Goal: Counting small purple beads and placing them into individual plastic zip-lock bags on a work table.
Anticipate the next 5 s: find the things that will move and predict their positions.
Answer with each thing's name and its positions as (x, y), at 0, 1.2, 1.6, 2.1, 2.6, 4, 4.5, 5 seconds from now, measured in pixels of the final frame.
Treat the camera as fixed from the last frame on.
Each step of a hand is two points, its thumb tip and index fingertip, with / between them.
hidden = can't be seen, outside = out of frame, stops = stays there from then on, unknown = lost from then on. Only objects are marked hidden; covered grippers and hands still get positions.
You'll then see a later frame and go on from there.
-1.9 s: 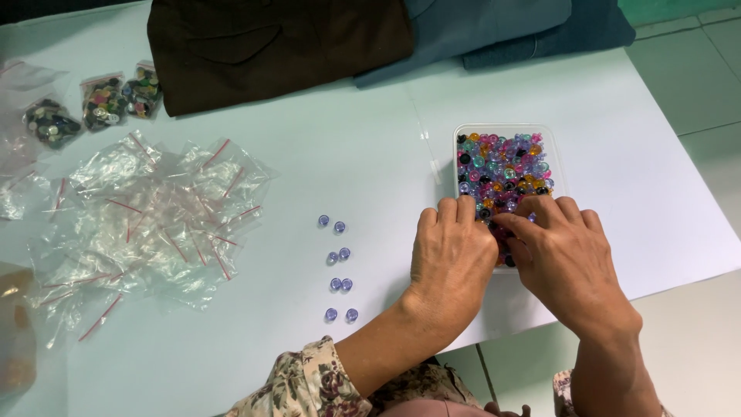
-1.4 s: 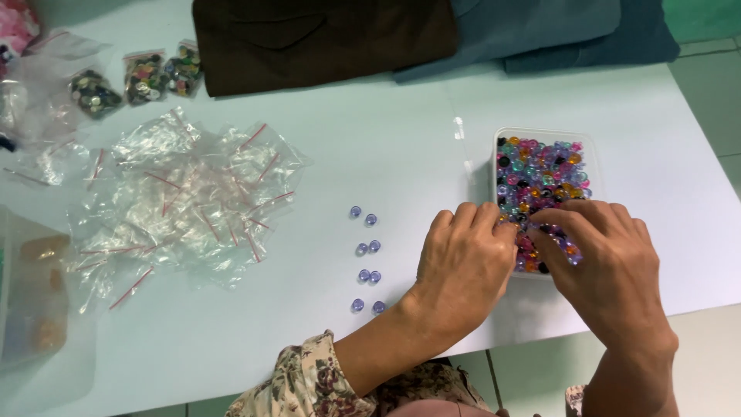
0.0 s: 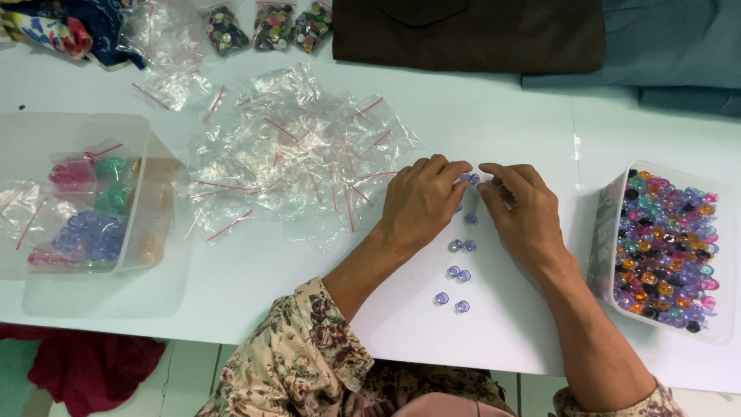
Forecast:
clear zip-lock bag with red seal: hidden (335, 160) (428, 162) (427, 149) (431, 178) (439, 199) (431, 183) (433, 188)
small purple bead: (459, 207) (459, 207) (459, 207) (459, 207) (459, 207) (459, 207) (459, 207) (460, 181)
small purple bead: (465, 177) hidden (455, 186) (455, 186) hidden hidden (453, 186) hidden
small purple bead: (475, 180) hidden (464, 187) (464, 187) hidden hidden (456, 188) hidden
left hand: (463, 184)/(463, 165) (295, 173)/(298, 168) (406, 238)/(419, 207) (445, 150)/(424, 164) (428, 174)/(415, 183) (461, 210)/(446, 176) (449, 203)/(439, 155) (453, 209)/(442, 161)
right hand: (485, 188)/(485, 171) (379, 156)/(363, 116) (489, 164)/(492, 117) (501, 171)/(503, 138) (444, 201)/(455, 182) (472, 191)/(453, 187) (459, 190)/(459, 181) (464, 189)/(461, 170)

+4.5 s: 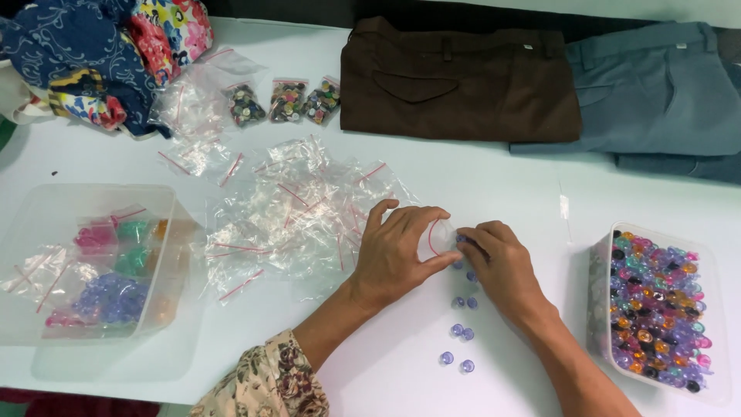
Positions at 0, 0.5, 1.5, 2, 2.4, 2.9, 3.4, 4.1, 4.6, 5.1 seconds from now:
clear zip-lock bag with red seal: (440, 237) (443, 242) (437, 238) (436, 239) (426, 224) (429, 232) (452, 263) (442, 249) (447, 265) (447, 264)
small purple bead: (457, 264) (468, 236) hidden hidden hidden hidden hidden hidden hidden hidden
small purple bead: (472, 276) (472, 276) (466, 254) hidden hidden hidden hidden hidden hidden hidden
small purple bead: (457, 330) (457, 330) (457, 330) (457, 330) (457, 330) (457, 330) (457, 330) (460, 294) (461, 267) hidden
small purple bead: (467, 334) (467, 334) (467, 334) (467, 334) (467, 334) (467, 334) (467, 334) (460, 301) (454, 271) hidden
left hand: (457, 255)/(447, 213) (462, 262)/(450, 218) (454, 255)/(442, 212) (462, 265)/(448, 218) (448, 244)/(439, 207) (452, 254)/(444, 215) (471, 299)/(473, 249) (461, 280)/(461, 233) (466, 299)/(469, 258) (463, 299)/(467, 251)
right hand: (465, 242)/(464, 234) (472, 244)/(468, 226) (464, 263)/(462, 247) (482, 266)/(481, 252) (438, 305)/(435, 312) (452, 310)/(439, 313) (483, 268)/(486, 250) (420, 336)/(413, 331) (462, 271)/(460, 258) (474, 376)/(472, 345)

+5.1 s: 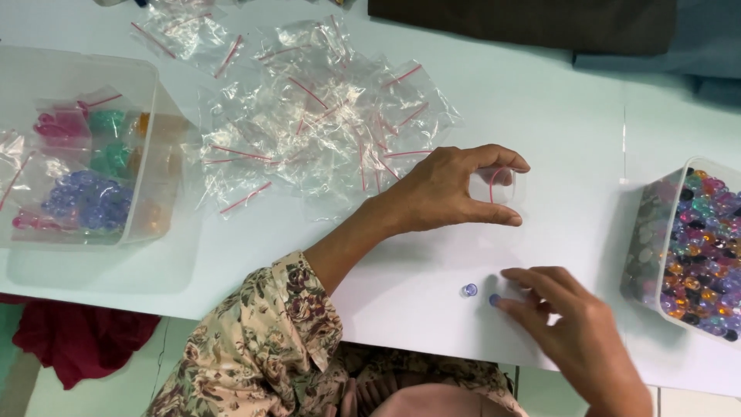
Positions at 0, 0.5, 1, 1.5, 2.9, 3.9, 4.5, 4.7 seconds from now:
clear zip-lock bag with red seal: (498, 186) (499, 186) (497, 176) (487, 167) (531, 168) (538, 136) (527, 147) (530, 137)
left hand: (516, 227)/(522, 173) (517, 225)/(525, 174) (512, 210)/(533, 172) (507, 123)/(530, 133) (508, 157)/(501, 158) (511, 169)/(504, 161) (504, 155)/(506, 155) (515, 155)/(513, 154)
right hand: (503, 309)/(503, 278) (459, 306)/(448, 292) (547, 181)/(541, 164) (486, 187)/(491, 161) (517, 170)/(511, 169) (522, 163)/(512, 163) (514, 175)/(515, 172) (521, 169)/(516, 169)

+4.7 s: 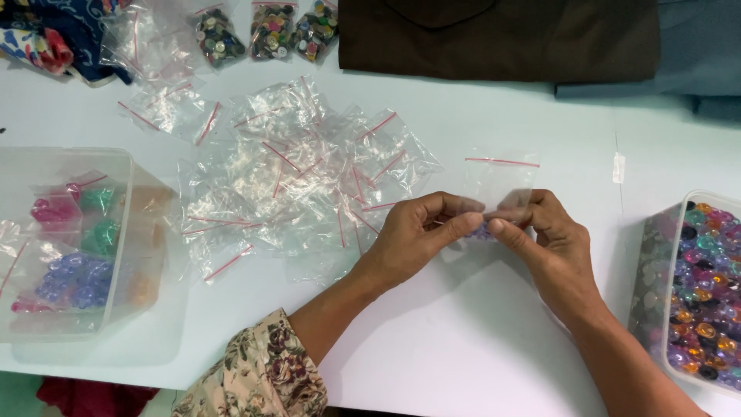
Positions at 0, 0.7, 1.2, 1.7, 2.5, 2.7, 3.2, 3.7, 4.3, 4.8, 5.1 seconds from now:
clear zip-lock bag with red seal: (497, 195) (487, 197) (506, 210) (496, 202) (492, 224) (488, 219) (488, 227) (496, 220) (486, 228) (486, 232) (480, 223)
left hand: (479, 219)/(481, 212) (477, 224)/(471, 222) (479, 234)/(470, 234) (475, 226)/(467, 225) (473, 227)/(471, 218) (466, 217)/(465, 210) (474, 222)/(469, 225) (475, 222)/(472, 216) (466, 217)/(462, 214) (480, 233)/(474, 226) (474, 228)/(471, 227)
right hand: (492, 226)/(489, 225) (500, 221)/(493, 220) (488, 230)/(485, 221) (493, 229)/(493, 226) (477, 240)/(477, 232) (493, 231)/(493, 224) (515, 221)/(516, 212) (478, 238)/(479, 226) (445, 255)/(445, 250) (447, 254)/(446, 254) (462, 238)/(452, 239)

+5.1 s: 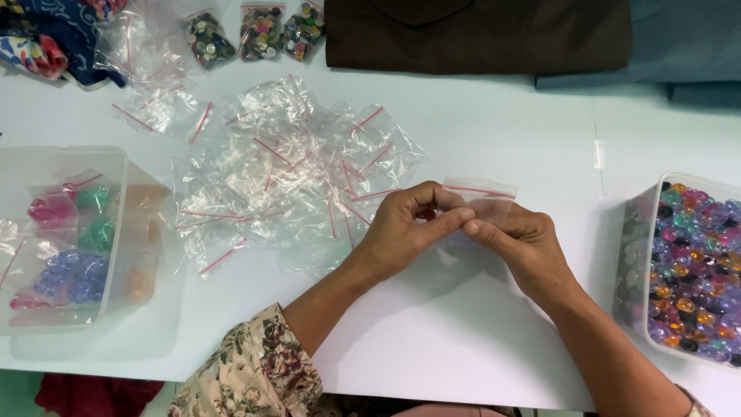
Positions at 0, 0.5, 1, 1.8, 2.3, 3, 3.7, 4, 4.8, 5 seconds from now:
clear zip-lock bag with red seal: (475, 210) (472, 210) (481, 208) (481, 226) (489, 224) (441, 237) outside (72, 245) (75, 287) (75, 287)
left hand: (469, 215)/(466, 214) (466, 214)/(458, 215) (475, 221)/(462, 222) (475, 215)/(467, 217) (473, 216)/(465, 221) (420, 224)/(422, 223) outside (67, 237)/(63, 247) (179, 232)/(171, 228) (373, 247)/(369, 239)
right hand: (457, 224)/(448, 226) (475, 218)/(470, 211) (486, 215)/(486, 213) (496, 215)/(491, 214) (508, 217)/(512, 214) (458, 234)/(456, 230) (23, 246)/outside (93, 255)/(43, 206) (193, 241)/(170, 203) (379, 263)/(369, 227)

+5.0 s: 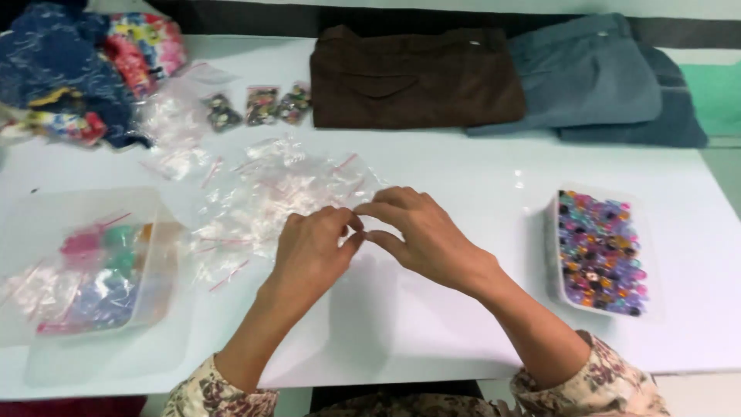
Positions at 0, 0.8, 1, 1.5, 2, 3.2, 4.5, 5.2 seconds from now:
small purple bead: hidden hidden hidden (506, 233) (429, 246) stops
small purple bead: hidden hidden hidden (546, 242) (451, 251) stops
small purple bead: hidden hidden hidden hidden hidden (586, 265) (448, 270) (448, 270)
left hand: (361, 235)/(357, 231) (552, 234)/(550, 230) (556, 231)/(550, 227) (499, 235)/(498, 228) (423, 244)/(425, 237) (566, 271)/(557, 266) (544, 303)/(554, 288) (543, 290)/(550, 296)
right hand: (367, 234)/(357, 212) (578, 254)/(579, 241) (579, 252)/(580, 242) (553, 247)/(552, 235) (455, 256)/(451, 249) (588, 271)/(589, 260) (578, 301)/(584, 287) (580, 300)/(588, 300)

